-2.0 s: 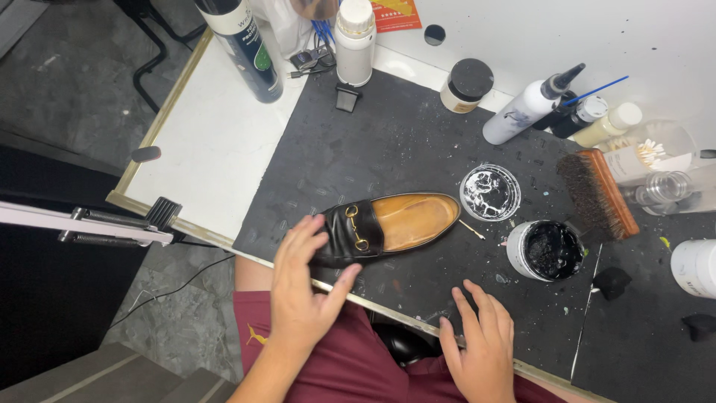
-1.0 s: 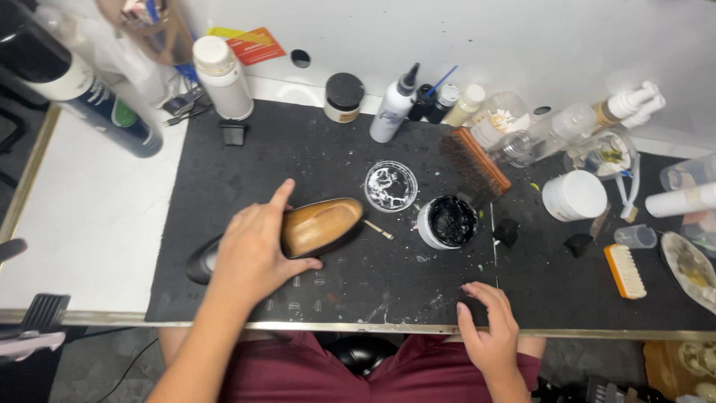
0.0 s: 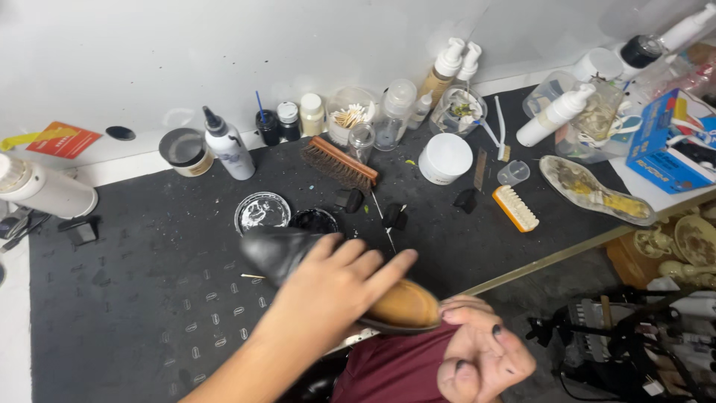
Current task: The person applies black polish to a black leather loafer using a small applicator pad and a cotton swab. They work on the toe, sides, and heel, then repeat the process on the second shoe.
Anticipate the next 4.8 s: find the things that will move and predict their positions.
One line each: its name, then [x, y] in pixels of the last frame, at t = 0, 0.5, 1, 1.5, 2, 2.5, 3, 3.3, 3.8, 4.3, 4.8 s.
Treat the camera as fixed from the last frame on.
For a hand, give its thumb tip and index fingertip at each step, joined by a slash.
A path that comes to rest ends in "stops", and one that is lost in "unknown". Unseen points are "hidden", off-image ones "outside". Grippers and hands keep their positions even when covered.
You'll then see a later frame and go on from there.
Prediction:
black leather loafer with gold buckle: [341, 282] [422, 228] [350, 236] stops
black leather loafer with gold buckle: hidden hidden outside outside [440, 101] [196, 335] [112, 369] [112, 369] [112, 369] [112, 369] [82, 373]
left hand: [359, 300]/[404, 250] [413, 261]/[467, 212] [375, 312]/[368, 283] [314, 310]/[309, 295] [305, 344]/[294, 312] outside outside outside outside outside [186, 332]/[120, 319]
right hand: [469, 354]/[505, 326] [488, 258]/[512, 238] [474, 147]/[509, 114] outside [506, 185]/[517, 151] [251, 386]/[258, 358] [308, 361]/[300, 321] [280, 345]/[270, 306] [300, 337]/[288, 306] [312, 358]/[291, 329] [322, 324]/[319, 303]

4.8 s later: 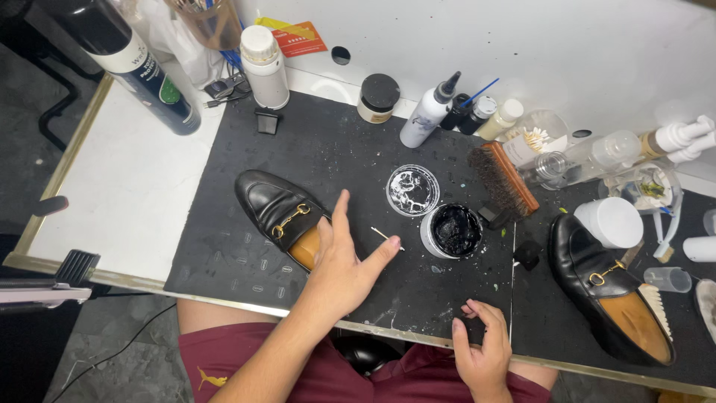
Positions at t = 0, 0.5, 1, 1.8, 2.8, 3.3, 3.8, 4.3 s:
black leather loafer with gold buckle: [289, 219] [309, 212] [301, 219] [328, 209] [321, 258] [312, 232] [303, 277] [311, 283]
small black applicator pad: [527, 254] [527, 254] [532, 255] [532, 268] [460, 231] [470, 218] [484, 231] [410, 244]
left hand: [393, 249]/[338, 202] [243, 291]/[248, 205] [169, 255]/[242, 178] [317, 233]/[294, 188] [351, 219]/[331, 192] [360, 244]/[331, 202] [342, 252]/[327, 234] [366, 229]/[361, 201]
right hand: [458, 319]/[472, 301] [507, 299]/[527, 285] [520, 265]/[545, 264] [528, 269]/[531, 261] [460, 235]/[458, 220] [472, 230]/[470, 215] [496, 240]/[485, 221] [406, 250]/[409, 236]

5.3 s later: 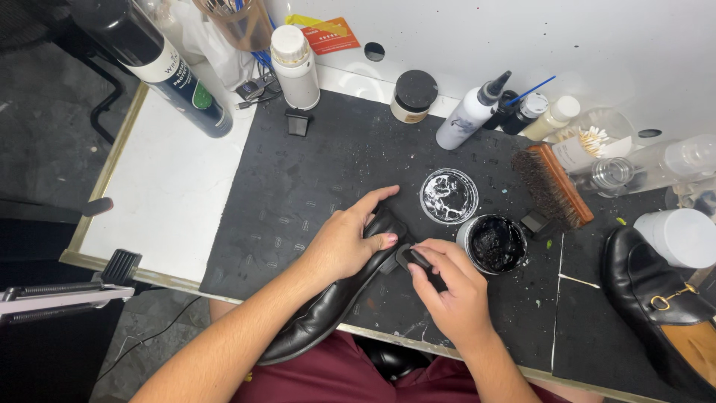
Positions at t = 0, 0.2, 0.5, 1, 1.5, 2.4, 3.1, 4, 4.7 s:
black leather loafer with gold buckle: [333, 291] [334, 291] [334, 292] [335, 293] [335, 290] [336, 290] [333, 290] [333, 288] [339, 260]
small black applicator pad: [413, 259] [415, 254] [404, 268] [403, 266] [404, 264] [421, 241] [404, 259] [425, 239] [445, 296]
left hand: [397, 241]/[395, 185] [396, 240]/[395, 187] [395, 239]/[394, 186] [397, 239]/[394, 187] [399, 238]/[397, 185] [395, 240]/[392, 191] [393, 238]/[391, 191] [394, 237]/[392, 189] [394, 258]/[420, 198]
right hand: [415, 262]/[419, 244] [416, 258]/[421, 242] [409, 267]/[414, 250] [407, 270]/[413, 254] [405, 272]/[409, 255] [426, 245]/[434, 222] [410, 264]/[415, 249] [425, 247]/[438, 228] [448, 306]/[458, 285]

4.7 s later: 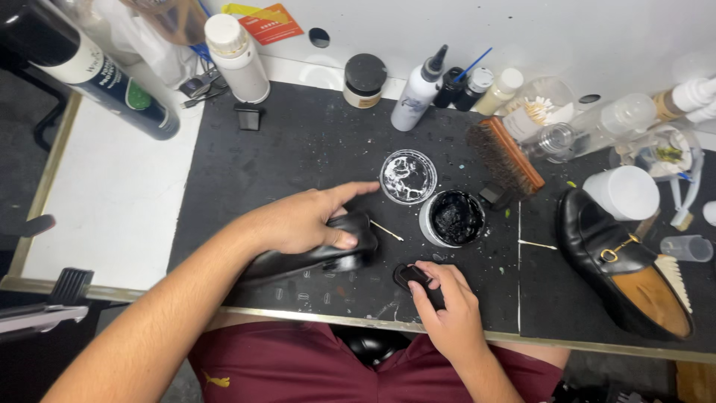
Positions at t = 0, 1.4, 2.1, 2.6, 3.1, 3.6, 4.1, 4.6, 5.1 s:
black leather loafer with gold buckle: [300, 253] [280, 226] [297, 215] stops
cotton swab: hidden hidden [366, 245] [327, 248] [328, 263] [333, 279] [333, 278] [333, 293] [338, 288]
left hand: [355, 245]/[375, 182] [281, 229]/[205, 207] [300, 205]/[229, 153] [304, 207]/[244, 150] stops
right hand: [414, 285]/[421, 264] [557, 110]/[562, 100] [383, 248]/[398, 248] [344, 252]/[354, 247] [343, 263]/[355, 262] [347, 279]/[362, 277] [346, 276]/[367, 278] [344, 292]/[362, 293] [349, 288]/[365, 290]

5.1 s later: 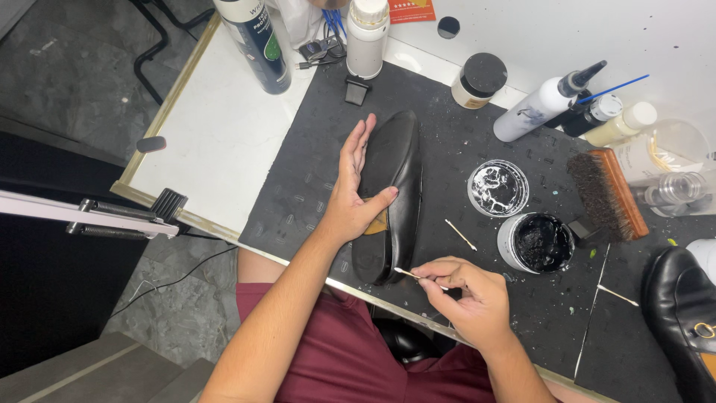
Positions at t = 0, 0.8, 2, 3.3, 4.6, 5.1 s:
black leather loafer with gold buckle: [389, 197] [389, 196] [389, 197] [387, 199] [420, 249] [403, 253]
small black applicator pad: [473, 278] [473, 278] [473, 278] [473, 278] [556, 245] [510, 246]
cotton swab: [421, 279] [428, 269] [411, 282] [614, 309] stops
left hand: [397, 191]/[362, 122] [396, 189]/[364, 124] [394, 191]/[362, 124] [391, 211]/[425, 216] [441, 224]/[423, 205] [435, 221]/[421, 209]
right hand: [424, 281]/[442, 289] [438, 272]/[453, 279] [412, 288]/[407, 276] [577, 306]/[581, 296] [557, 252]/[564, 237] [516, 253]/[521, 237]

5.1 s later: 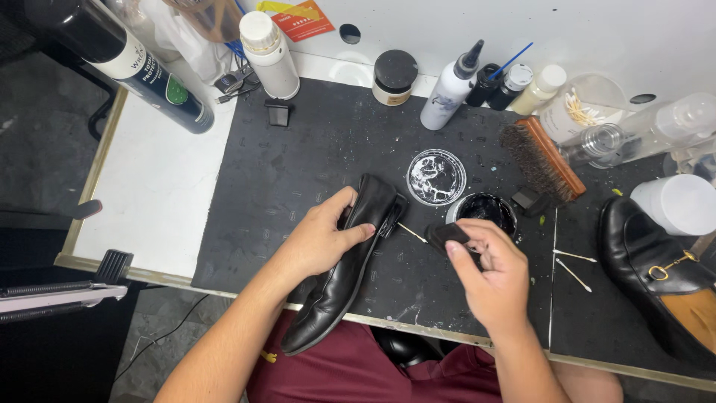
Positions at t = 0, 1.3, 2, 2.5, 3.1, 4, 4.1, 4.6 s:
small black applicator pad: [446, 236] [389, 230] [381, 250] [384, 244] [383, 250] [384, 271] [398, 260] [400, 262]
left hand: [371, 227]/[358, 217] [370, 226]/[359, 213] [368, 227]/[357, 212] [369, 228]/[357, 213] [369, 227]/[355, 215] [370, 226]/[357, 217] [369, 228]/[362, 215] [355, 255]/[355, 237]
right hand: [451, 242]/[453, 226] [396, 232]/[399, 218] [389, 252]/[391, 239] [388, 253]/[390, 239] [387, 259]/[391, 245] [388, 275]/[389, 258] [401, 268]/[401, 253] [402, 273]/[403, 254]

